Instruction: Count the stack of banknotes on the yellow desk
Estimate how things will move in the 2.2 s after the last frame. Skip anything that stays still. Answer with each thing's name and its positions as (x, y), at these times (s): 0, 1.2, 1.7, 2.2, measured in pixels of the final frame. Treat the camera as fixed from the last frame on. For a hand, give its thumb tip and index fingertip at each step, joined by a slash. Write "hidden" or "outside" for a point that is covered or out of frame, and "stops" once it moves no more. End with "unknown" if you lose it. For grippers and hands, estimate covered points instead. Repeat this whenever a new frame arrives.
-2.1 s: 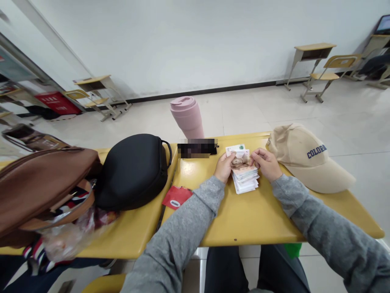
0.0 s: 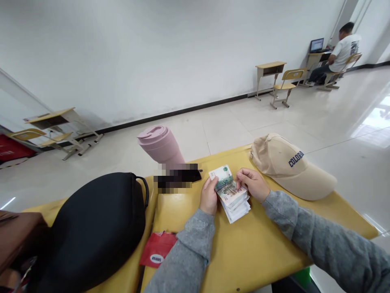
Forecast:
left hand: (218, 176)/(220, 173) (214, 175)/(226, 179) (229, 188)/(229, 183) (232, 196)/(240, 185)
right hand: (236, 174)/(238, 181) (236, 175)/(237, 180) (235, 181)/(236, 172) (241, 183)/(236, 175)

